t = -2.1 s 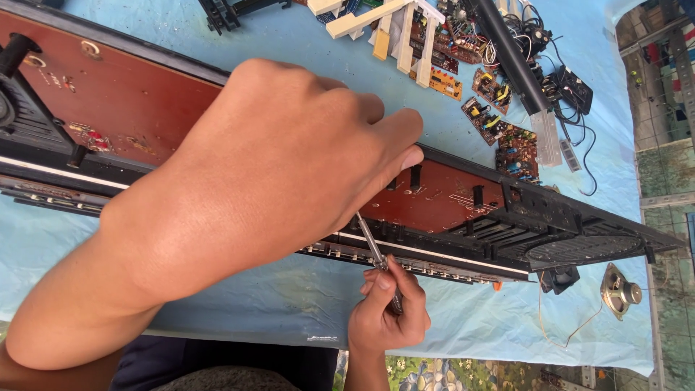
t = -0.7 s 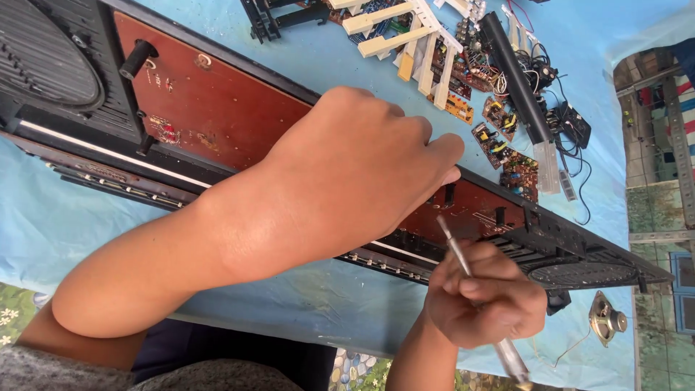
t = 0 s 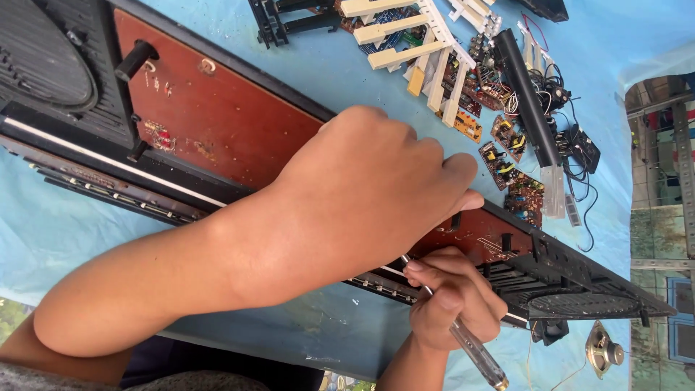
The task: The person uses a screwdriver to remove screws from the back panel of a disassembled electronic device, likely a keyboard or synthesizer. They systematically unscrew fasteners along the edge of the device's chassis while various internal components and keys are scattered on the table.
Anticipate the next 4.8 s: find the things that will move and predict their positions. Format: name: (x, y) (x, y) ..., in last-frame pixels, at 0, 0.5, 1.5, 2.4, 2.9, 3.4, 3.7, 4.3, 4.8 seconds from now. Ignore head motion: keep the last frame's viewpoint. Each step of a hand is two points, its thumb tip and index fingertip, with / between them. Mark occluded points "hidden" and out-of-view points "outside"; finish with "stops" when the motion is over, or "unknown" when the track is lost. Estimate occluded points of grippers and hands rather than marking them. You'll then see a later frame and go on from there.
clear-handled screwdriver: (451, 320) (440, 319) (437, 325) (430, 327) (413, 334) (413, 331) (411, 332) (407, 335) (414, 333)
right hand: (449, 301)/(416, 271) (435, 287)/(407, 266) (431, 302)/(407, 270) (424, 308)/(406, 272) (405, 321)/(395, 271) (413, 317)/(397, 275) (410, 316)/(396, 274) (407, 321)/(396, 276) (415, 320)/(401, 277)

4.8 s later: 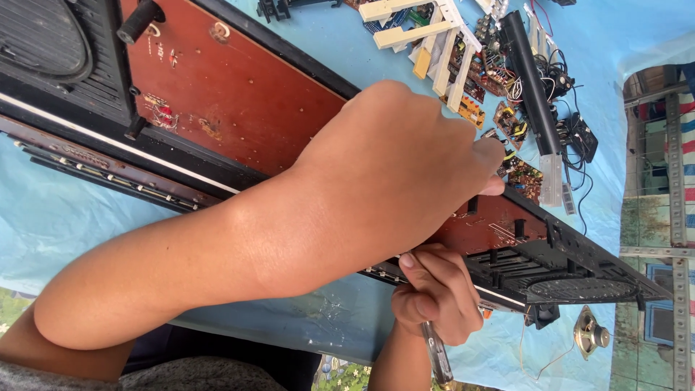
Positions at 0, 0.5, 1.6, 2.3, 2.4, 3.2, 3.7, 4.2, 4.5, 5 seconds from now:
clear-handled screwdriver: (425, 320) (426, 320) (426, 313) (432, 312) (434, 312) (462, 297) stops
right hand: (428, 308)/(410, 264) (427, 307)/(408, 262) (428, 304)/(408, 260) (436, 303)/(412, 259) (440, 303)/(414, 258) (474, 271)/(426, 255) (489, 268)/(429, 252) (477, 260)/(420, 254) (488, 265)/(431, 251) (489, 269)/(429, 249)

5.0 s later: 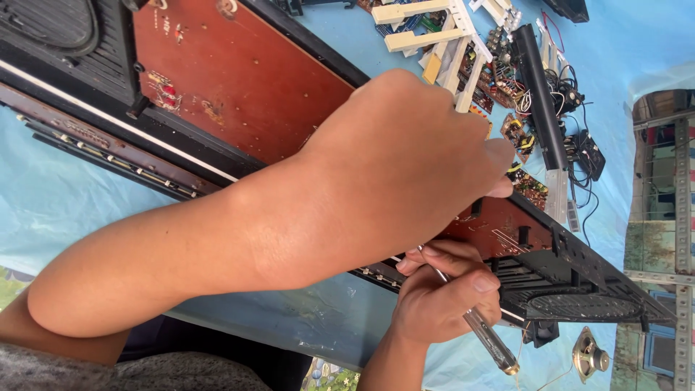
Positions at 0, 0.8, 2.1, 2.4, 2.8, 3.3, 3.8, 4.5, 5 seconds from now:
clear-handled screwdriver: (462, 304) (459, 307) (453, 305) (451, 308) (440, 311) (431, 318) (426, 329) (414, 328) (417, 333)
left hand: (490, 172)/(440, 183) (495, 174)/(444, 184) (495, 170)/(446, 167) (488, 167)/(448, 172) (505, 171)/(433, 184) (489, 159)/(431, 195) (438, 144)/(428, 208) (453, 145)/(434, 206) (431, 143)/(422, 210)
right hand: (489, 277)/(427, 254) (484, 276)/(424, 254) (473, 274)/(420, 255) (474, 279)/(420, 256) (463, 284)/(415, 259) (452, 292)/(410, 264) (449, 312)/(414, 272) (438, 307)/(405, 268) (441, 324)/(412, 277)

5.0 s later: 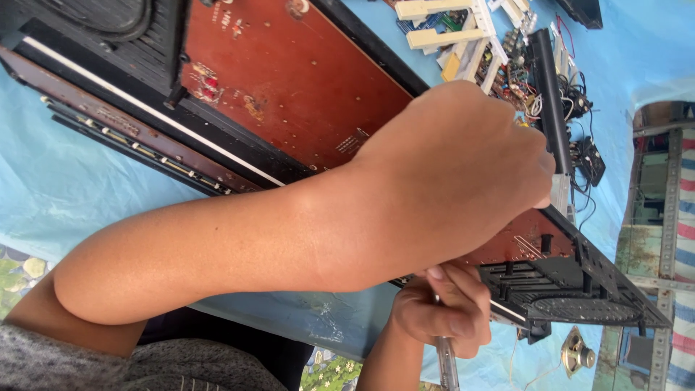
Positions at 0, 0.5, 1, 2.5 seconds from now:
clear-handled screwdriver: (441, 331) (431, 330) (441, 324) (433, 293)
left hand: (467, 150)/(459, 217) (478, 147)/(461, 215) (528, 182)/(475, 186) (527, 196)/(479, 173)
right hand: (467, 324)/(434, 277) (453, 315)/(422, 266) (460, 325)/(431, 274) (455, 312)/(423, 269)

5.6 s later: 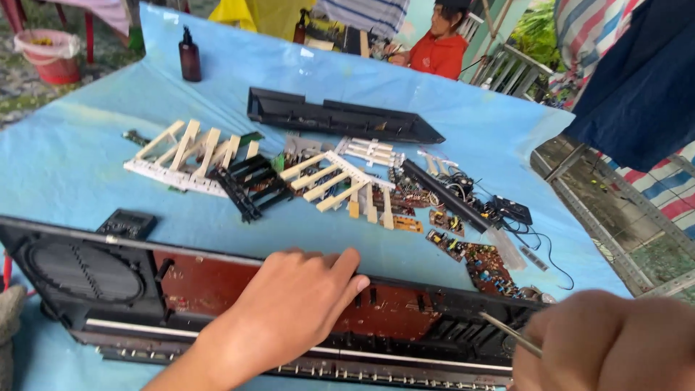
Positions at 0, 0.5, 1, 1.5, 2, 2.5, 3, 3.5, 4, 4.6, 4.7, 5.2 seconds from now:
clear-handled screwdriver: hidden (500, 390) (407, 366) (398, 360) (398, 355) (397, 359) (395, 361) (390, 361) (387, 371) (385, 360) stops
left hand: (365, 289)/(340, 285) (361, 283)/(336, 288) (365, 270)/(338, 265) (378, 278)/(339, 262) (380, 276)/(339, 261) (382, 278)/(343, 264) (381, 278)/(349, 257) (379, 279)/(341, 265) (379, 278)/(338, 267) (380, 276)/(344, 263) stops

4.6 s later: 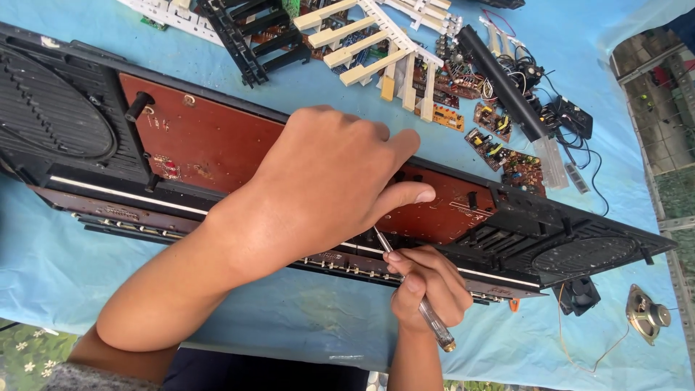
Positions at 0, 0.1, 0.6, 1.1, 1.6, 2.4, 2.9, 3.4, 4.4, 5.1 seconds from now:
right hand: (413, 279)/(394, 257) (413, 279)/(394, 257) (408, 285)/(393, 260) (413, 285)/(392, 260) (431, 289)/(409, 262) (403, 288)/(388, 263) (418, 286)/(399, 264) stops

